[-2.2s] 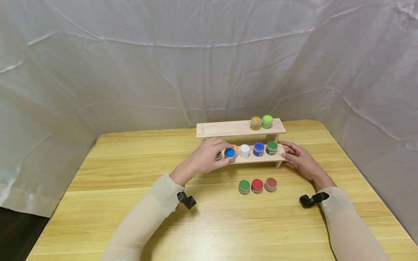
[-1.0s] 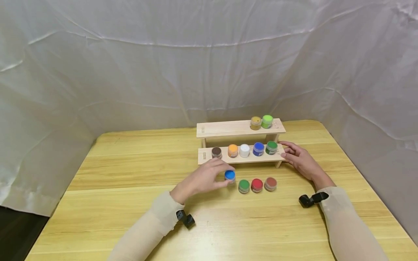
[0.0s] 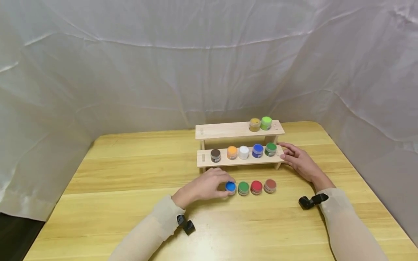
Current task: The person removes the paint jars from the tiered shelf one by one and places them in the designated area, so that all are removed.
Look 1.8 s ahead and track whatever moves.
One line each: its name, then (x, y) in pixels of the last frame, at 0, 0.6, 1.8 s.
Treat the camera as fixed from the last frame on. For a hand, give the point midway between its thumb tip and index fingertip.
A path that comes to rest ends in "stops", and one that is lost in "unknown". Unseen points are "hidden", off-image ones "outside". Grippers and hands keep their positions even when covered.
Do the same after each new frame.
left hand: (235, 189) (236, 184) (248, 138)

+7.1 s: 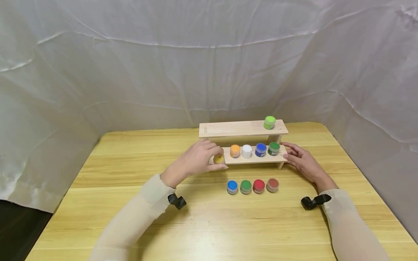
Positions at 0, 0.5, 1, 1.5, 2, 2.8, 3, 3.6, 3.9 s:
ochre yellow paint jar: (219, 159) (217, 172) (219, 180) (219, 184) (218, 188) stops
left hand: (225, 163) (223, 174) (224, 183) (225, 187) (222, 187) (222, 184) (226, 178) (243, 152) (251, 140)

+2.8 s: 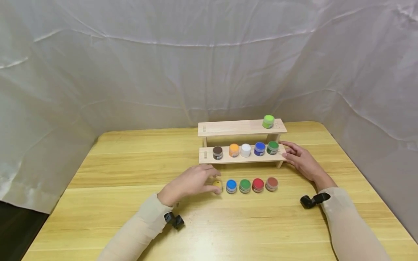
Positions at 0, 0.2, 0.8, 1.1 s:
left hand: (221, 183) (225, 177) (242, 151) (250, 139)

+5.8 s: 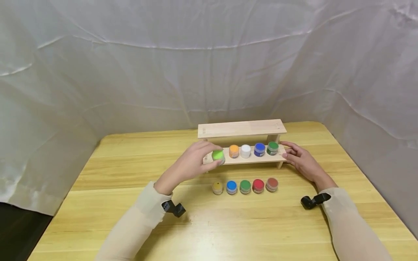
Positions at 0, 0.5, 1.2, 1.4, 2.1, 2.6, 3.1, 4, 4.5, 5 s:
lime green paint jar: hidden (210, 165) (202, 177) (201, 178) (201, 182) (204, 187) stops

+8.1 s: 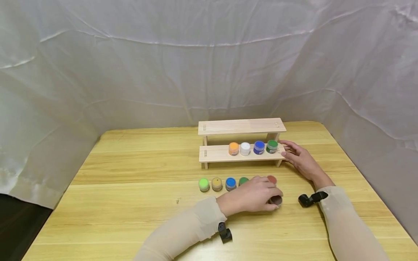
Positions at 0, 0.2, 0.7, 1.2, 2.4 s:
left hand: (281, 201) (282, 201) (282, 198) (266, 172) (240, 144)

